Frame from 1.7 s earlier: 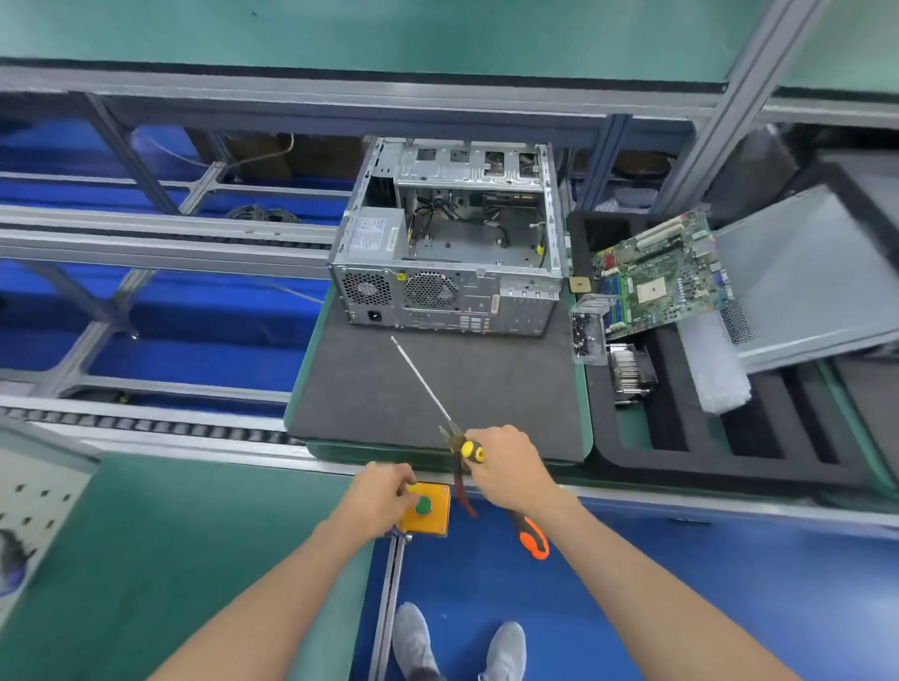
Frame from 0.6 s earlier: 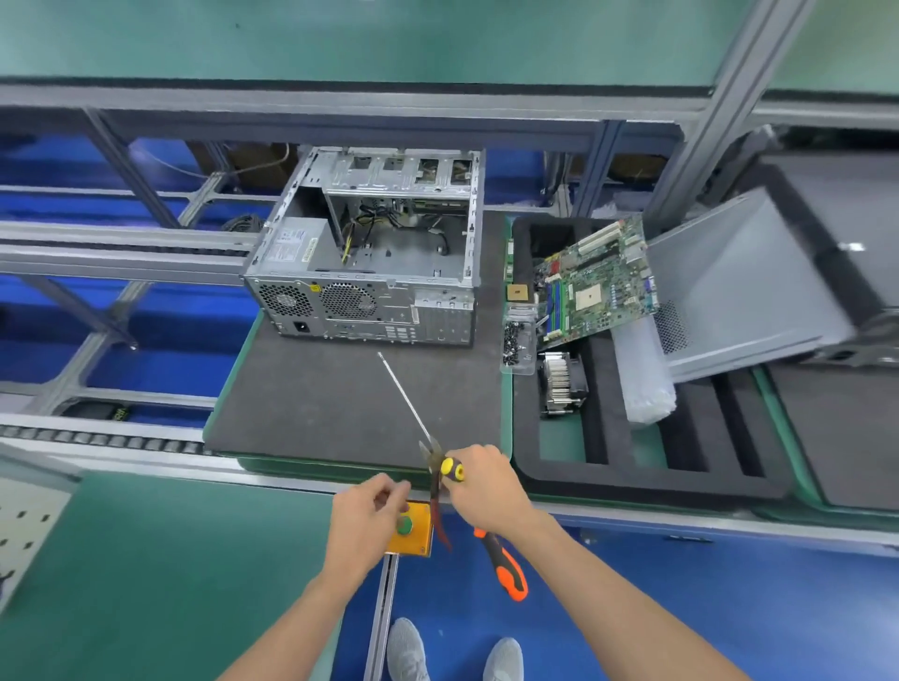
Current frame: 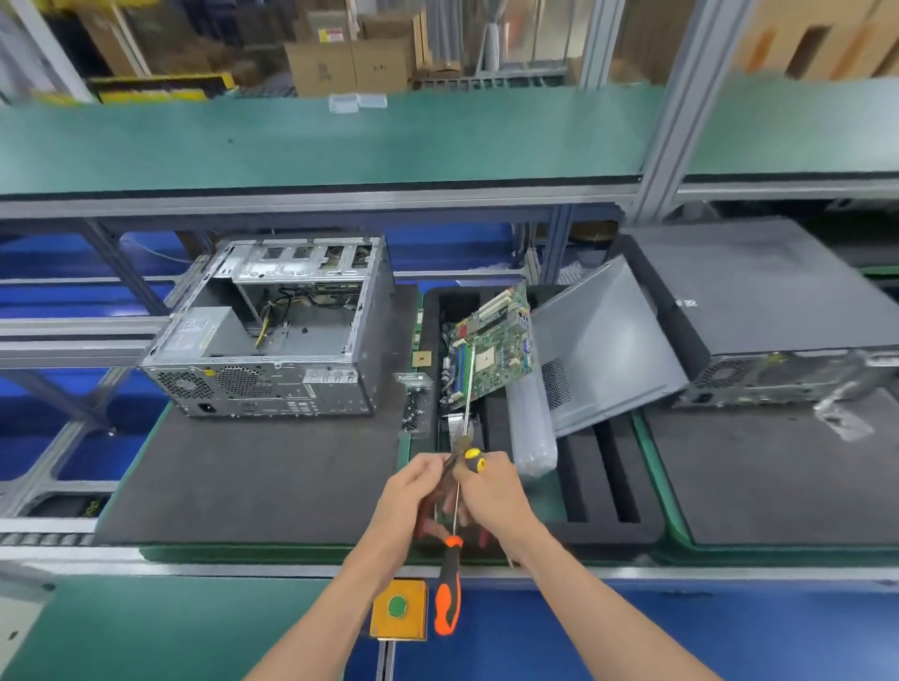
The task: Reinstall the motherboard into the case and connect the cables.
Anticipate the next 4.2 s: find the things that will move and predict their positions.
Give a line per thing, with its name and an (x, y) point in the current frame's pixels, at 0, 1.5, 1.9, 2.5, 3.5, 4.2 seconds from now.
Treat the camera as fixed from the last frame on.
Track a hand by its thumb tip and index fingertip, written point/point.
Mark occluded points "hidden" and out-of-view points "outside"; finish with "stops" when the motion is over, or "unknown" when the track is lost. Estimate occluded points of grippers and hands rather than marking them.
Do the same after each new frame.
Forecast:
long orange-handled screwdriver: (452, 548) (530, 456) (507, 453) (428, 448) (391, 436) (381, 424)
small yellow-handled screwdriver: (475, 462) (543, 513) (523, 511) (461, 512) (434, 482) (404, 421)
red-handled cutting pliers: (452, 477) (572, 490) (538, 482) (435, 462) (367, 440) (363, 405)
left hand: (444, 462)/(462, 464) (522, 468)/(526, 477) (498, 463)/(495, 467) (433, 452)/(430, 454) (391, 451)/(395, 449) (402, 456)/(400, 437)
right hand: (458, 467)/(448, 490) (528, 475)/(517, 470) (510, 484)/(501, 477) (440, 487)/(439, 486) (414, 437)/(410, 461) (405, 376)/(397, 395)

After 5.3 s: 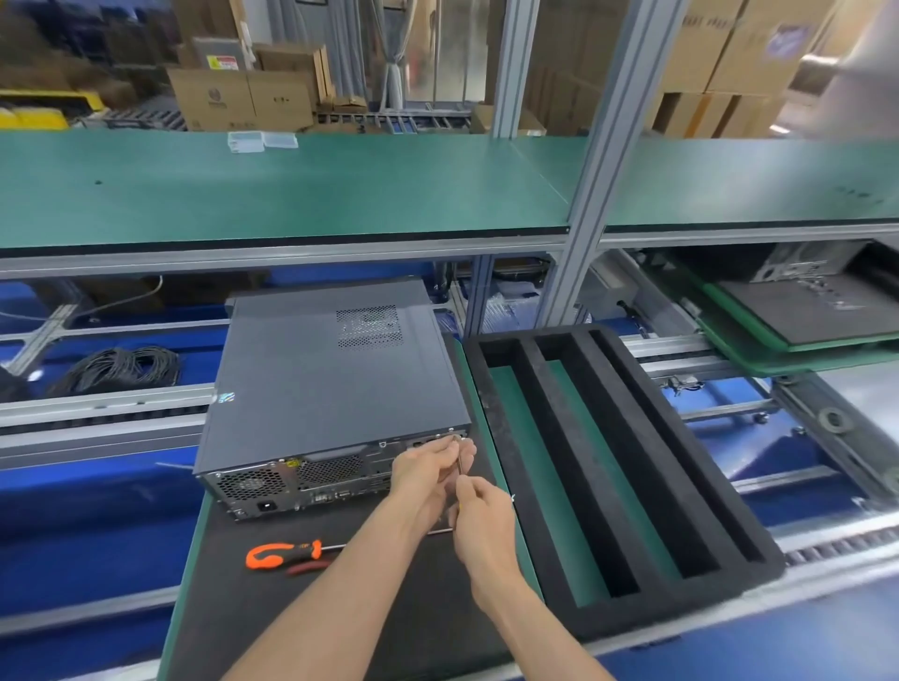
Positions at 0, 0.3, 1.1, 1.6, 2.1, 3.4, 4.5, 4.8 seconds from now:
small yellow-handled screwdriver: (459, 482) (463, 480) (472, 498) (472, 494) (469, 477) (464, 481) (465, 477) (471, 478)
right hand: (461, 488)/(448, 505) (467, 482)/(454, 501) (469, 479)/(452, 494) (468, 477)/(454, 486) (482, 469)/(468, 495) (474, 470)/(460, 505) (471, 465)/(458, 493) (456, 467)/(471, 477)

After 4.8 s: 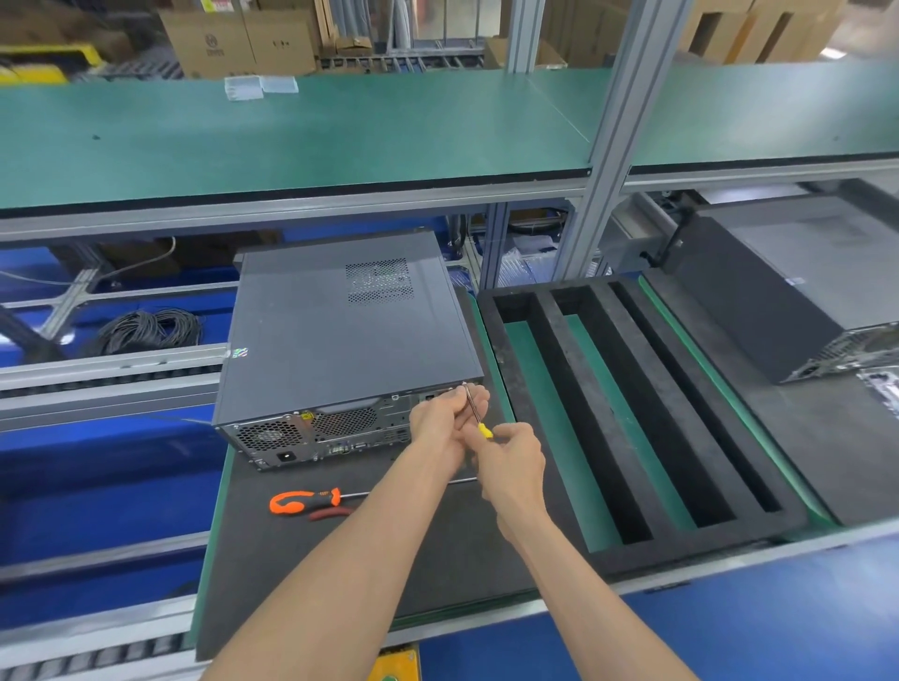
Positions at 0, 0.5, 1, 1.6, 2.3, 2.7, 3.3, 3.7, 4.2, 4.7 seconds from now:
small yellow-handled screwdriver: (485, 431) (482, 432) (485, 430) (493, 439) (340, 469) (293, 474) (296, 469) (299, 467) (296, 466) (293, 463)
left hand: (467, 396)/(477, 393) (470, 389)/(476, 389) (471, 387)/(477, 388) (470, 392)/(477, 390) (310, 425)/(322, 418) (291, 432)/(299, 421) (292, 427)/(299, 424) (297, 426)/(305, 424) stops
right hand: (470, 420)/(485, 430) (492, 420)/(474, 447) (465, 421)/(483, 431) (500, 432)/(484, 456) (346, 468)/(333, 483) (303, 467)/(286, 487) (305, 460)/(290, 478) (305, 465)/(289, 481) (296, 469)/(273, 484) (293, 464)/(274, 491)

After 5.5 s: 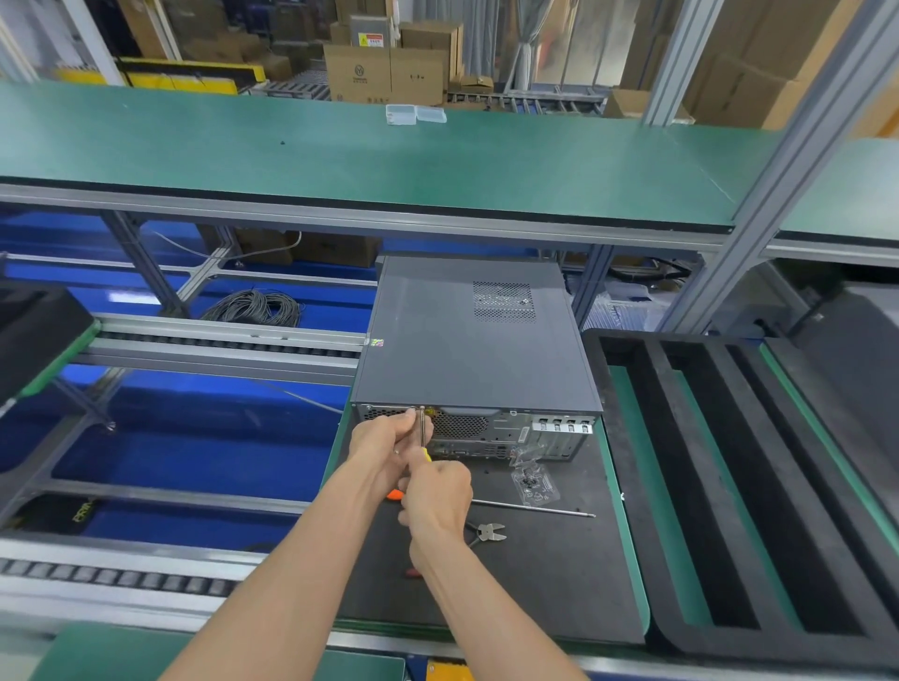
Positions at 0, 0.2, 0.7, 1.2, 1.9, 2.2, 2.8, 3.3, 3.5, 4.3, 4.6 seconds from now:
small yellow-handled screwdriver: (426, 455) (420, 457) (425, 452) (428, 456) (433, 454) (432, 455) (440, 451) (478, 464) (535, 473) (530, 488) (493, 483)
left hand: (418, 418)/(425, 417) (419, 416)/(425, 415) (425, 412)/(429, 413) (425, 413)/(429, 414) (426, 411)/(427, 410) (426, 410)/(427, 410) (424, 410)/(427, 409) (436, 449)/(439, 448) (474, 465)/(488, 464) (469, 446)/(488, 457) (443, 461)/(445, 464)
right hand: (417, 450)/(407, 475) (430, 446)/(416, 470) (426, 452)/(415, 472) (432, 443)/(423, 464) (443, 449)/(423, 468) (441, 443)/(427, 463) (423, 443)/(434, 453) (459, 467)/(455, 478) (514, 475)/(508, 480) (524, 497)/(511, 486) (503, 490)/(487, 477)

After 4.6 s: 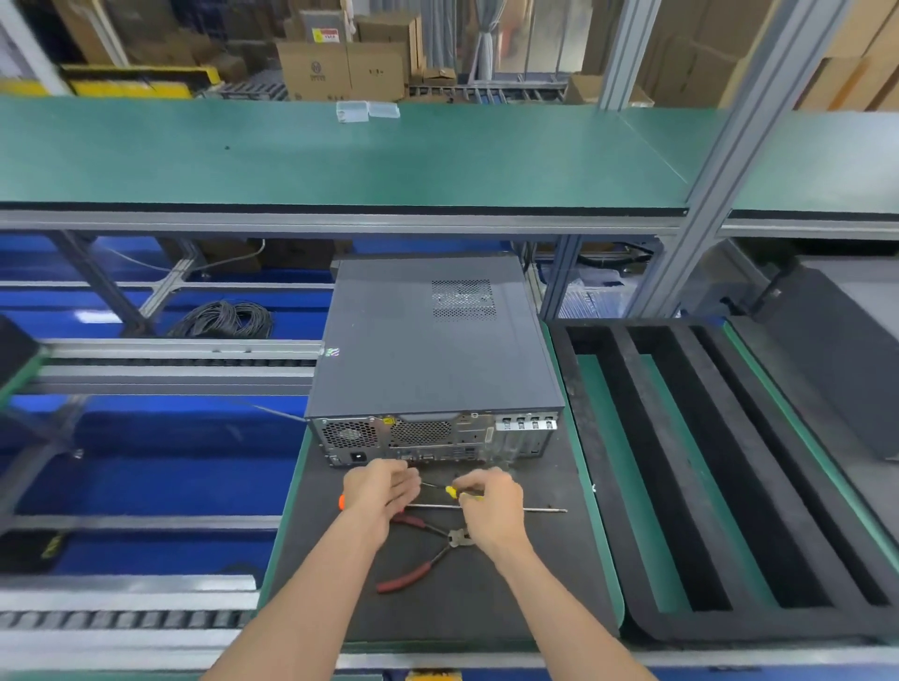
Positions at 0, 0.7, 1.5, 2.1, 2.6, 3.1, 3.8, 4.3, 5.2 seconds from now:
gray vented case side panel: (433, 336) (433, 336) (433, 337) (428, 353) (425, 352) (468, 321) (575, 357) (697, 339) (745, 376)
left hand: (407, 469)/(410, 472) (421, 394)/(425, 417) (421, 403)/(421, 422) (416, 413)/(415, 422) (421, 414)/(406, 413) (452, 360)/(431, 351) (550, 298)/(542, 302) (604, 334)/(599, 321) (516, 370)/(517, 360)
right hand: (470, 494)/(453, 483) (451, 463)/(436, 442) (436, 407)/(434, 423) (422, 410)/(421, 419) (428, 421)/(442, 416) (492, 431)/(473, 423) (629, 451)/(642, 409) (736, 417)/(741, 461) (761, 436)/(769, 446)

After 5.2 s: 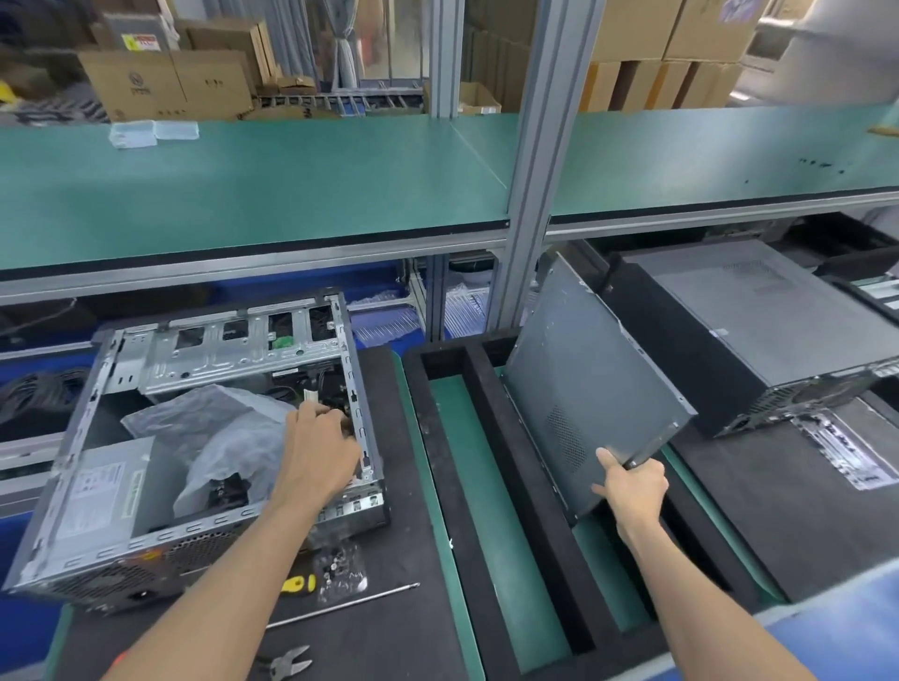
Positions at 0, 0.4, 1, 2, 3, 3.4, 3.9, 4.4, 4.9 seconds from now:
small yellow-handled screwdriver: (294, 584) (294, 584) (294, 584) (294, 584) (294, 584) (294, 584) (294, 584) (294, 584) (258, 588)
gray vented case side panel: (587, 382) (593, 385) (621, 394) stops
translucent white packing bag: (225, 438) (225, 438) (225, 438) (256, 447) (492, 368) (560, 406) (541, 430) (552, 441) (552, 441)
left hand: (336, 438)/(341, 422) (338, 443)/(343, 421) (321, 443)/(317, 405) (208, 430)/(228, 402) (427, 373)/(417, 343) (437, 386)/(449, 374) (436, 381)/(448, 372) (286, 410)/(295, 409) (217, 485)/(202, 515)
right hand: (600, 452)/(610, 459) (598, 458)/(626, 481) (416, 402)/(415, 406) (298, 426)/(292, 421) (499, 370)/(521, 322) (550, 427)/(561, 385) (533, 450)/(544, 433) (371, 396)/(368, 369) (251, 581)/(239, 577)

